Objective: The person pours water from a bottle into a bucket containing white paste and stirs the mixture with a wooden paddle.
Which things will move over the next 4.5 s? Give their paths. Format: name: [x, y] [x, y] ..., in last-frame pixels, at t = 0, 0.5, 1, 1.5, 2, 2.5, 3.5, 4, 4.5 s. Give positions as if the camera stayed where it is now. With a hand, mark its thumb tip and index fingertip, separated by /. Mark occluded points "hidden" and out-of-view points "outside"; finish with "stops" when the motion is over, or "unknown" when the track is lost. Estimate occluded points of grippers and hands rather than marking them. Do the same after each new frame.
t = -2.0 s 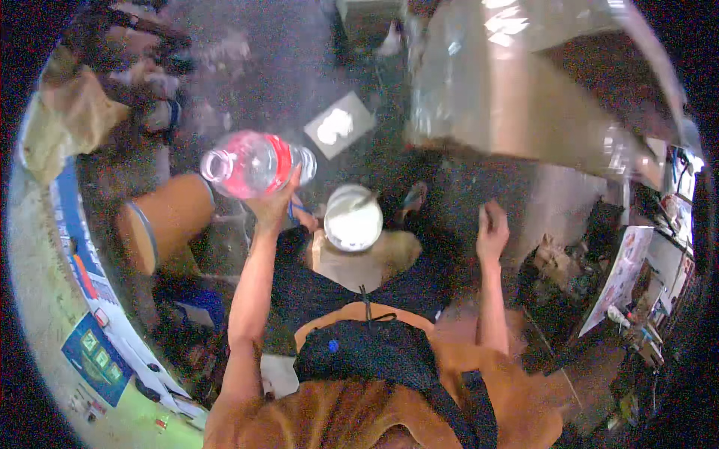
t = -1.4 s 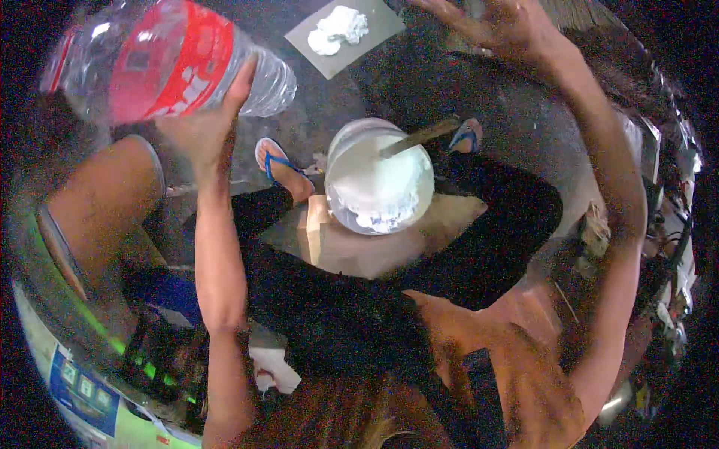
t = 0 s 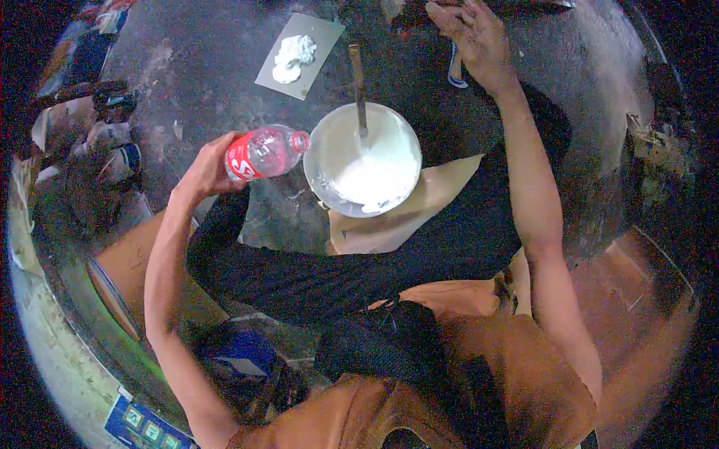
clear plastic bottle with red label: [256, 155] [261, 161] [259, 162] [259, 164] [258, 169] [263, 164] [169, 164] [184, 179] [187, 180]
long wooden paddle: [359, 90] [359, 90] [359, 90] [359, 90] [359, 90] [359, 90] [332, 139] [332, 120] [343, 136]
left hand: [245, 175]/[248, 135] [252, 175]/[258, 141] [245, 175]/[254, 141] [244, 179]/[256, 144] [245, 180]/[254, 147] [259, 180]/[258, 143] [167, 130]/[128, 126] [166, 134]/[131, 135] [169, 132]/[133, 133]
right hand: [433, 8]/outside [436, 15]/outside [441, 10]/outside [447, 12]/outside [444, 17]/outside [444, 16]/outside [324, 111]/[327, 121] [364, 60]/[337, 93] [366, 109]/[351, 121]

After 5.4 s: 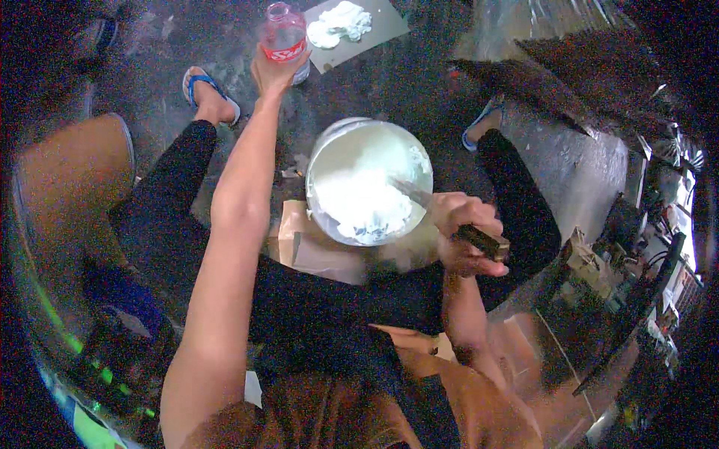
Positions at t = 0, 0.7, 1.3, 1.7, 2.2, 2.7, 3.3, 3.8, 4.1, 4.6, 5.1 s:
clear plastic bottle with red label: [284, 45] [263, 87] stops
long wooden paddle: [440, 210] [437, 185] [407, 158] [433, 203] [455, 174] [450, 160] [386, 170] [396, 189] [405, 178] [431, 178] [424, 161]
left hand: [310, 52]/[272, 33] [268, 31]/outside [234, 11]/outside [243, 23]/[228, 9] [240, 27]/[226, 13] [246, 27]/[230, 13] [250, 27]/[238, 14] [262, 25]/[250, 11] [238, 30]/[226, 15] [239, 36]/[226, 21] [247, 29]/[235, 14]
right hand: [497, 282]/[450, 228] [501, 196]/[449, 168] [497, 179]/[435, 156] [513, 243]/[451, 200] [595, 183]/[518, 169] [577, 161]/[497, 146] [471, 173]/[411, 154] [490, 195]/[423, 172] [518, 195]/[438, 167] [541, 180]/[457, 155] [515, 163]/[443, 149]

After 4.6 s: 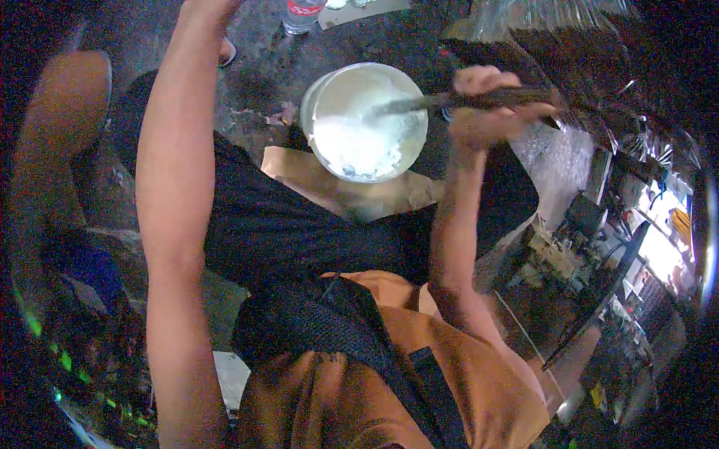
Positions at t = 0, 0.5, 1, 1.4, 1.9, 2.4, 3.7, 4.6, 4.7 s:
long wooden paddle: [461, 101] [456, 86] [426, 90] [427, 90] [429, 89] [421, 92] [435, 123] [462, 117] [473, 100]
right hand: [549, 112]/[484, 86] [530, 98]/[469, 83] [509, 109]/[452, 91] [484, 93]/[436, 84] [497, 105]/[435, 89] [504, 107]/[435, 88] [531, 123]/[473, 115] [565, 124]/[502, 110] [560, 125]/[500, 104]

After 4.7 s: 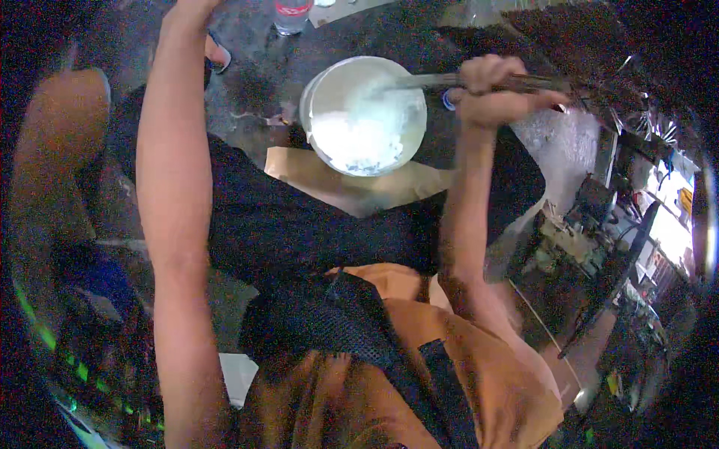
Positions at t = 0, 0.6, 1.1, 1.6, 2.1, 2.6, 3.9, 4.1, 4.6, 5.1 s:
long wooden paddle: [466, 81] [429, 96] [431, 95] [444, 94] [452, 94] [458, 93] [443, 108] [461, 97] [453, 98] [436, 97]
right hand: [558, 99]/[493, 82] [515, 81]/[458, 82] [532, 76]/[475, 79] [541, 71]/[480, 74] [565, 74]/[500, 74] [553, 71]/[498, 72] [561, 100]/[505, 94] [599, 120]/[541, 97] [589, 94]/[536, 80] [564, 79]/[511, 77]

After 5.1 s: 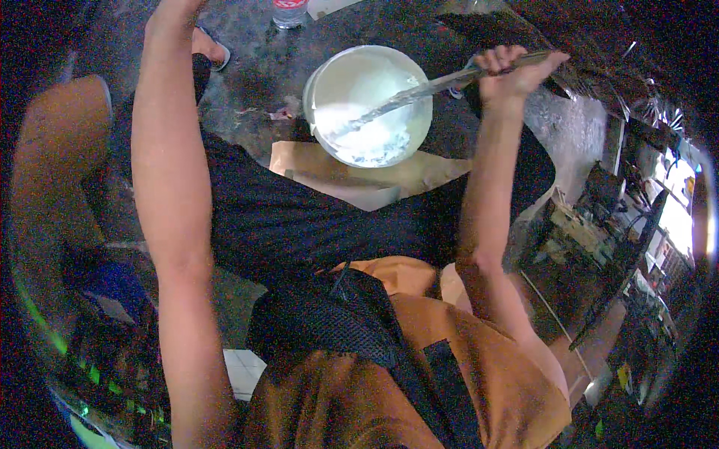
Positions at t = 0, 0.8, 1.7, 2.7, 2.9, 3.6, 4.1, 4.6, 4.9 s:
long wooden paddle: [444, 83] [434, 82] [433, 84] [457, 81] [443, 90] [457, 88] [458, 89] [465, 90] [466, 79]
right hand: [572, 63]/[519, 61] [526, 56]/[474, 61] [527, 58]/[475, 64] [560, 61]/[511, 61] [539, 65]/[490, 68] [557, 51]/[517, 55] [555, 42]/[521, 46] [574, 69]/[537, 62] [574, 70]/[527, 66]

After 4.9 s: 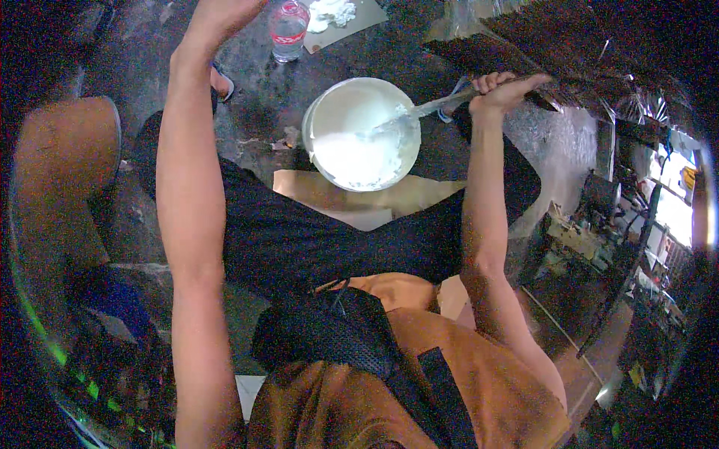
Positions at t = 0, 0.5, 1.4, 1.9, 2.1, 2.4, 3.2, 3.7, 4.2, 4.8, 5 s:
long wooden paddle: [449, 101] [426, 108] [424, 113] [434, 109] [435, 107] [435, 104] [421, 102] [428, 99] [421, 111] stops
right hand: [548, 79]/[504, 82] [516, 82]/[479, 87] [516, 85]/[475, 90] [520, 81]/[480, 86] [513, 75]/[473, 84] [508, 55]/[471, 74] [517, 71]/[476, 79] [543, 76]/[497, 76] [499, 84]/[457, 90] [501, 90]/[457, 94] [496, 92]/[452, 96]

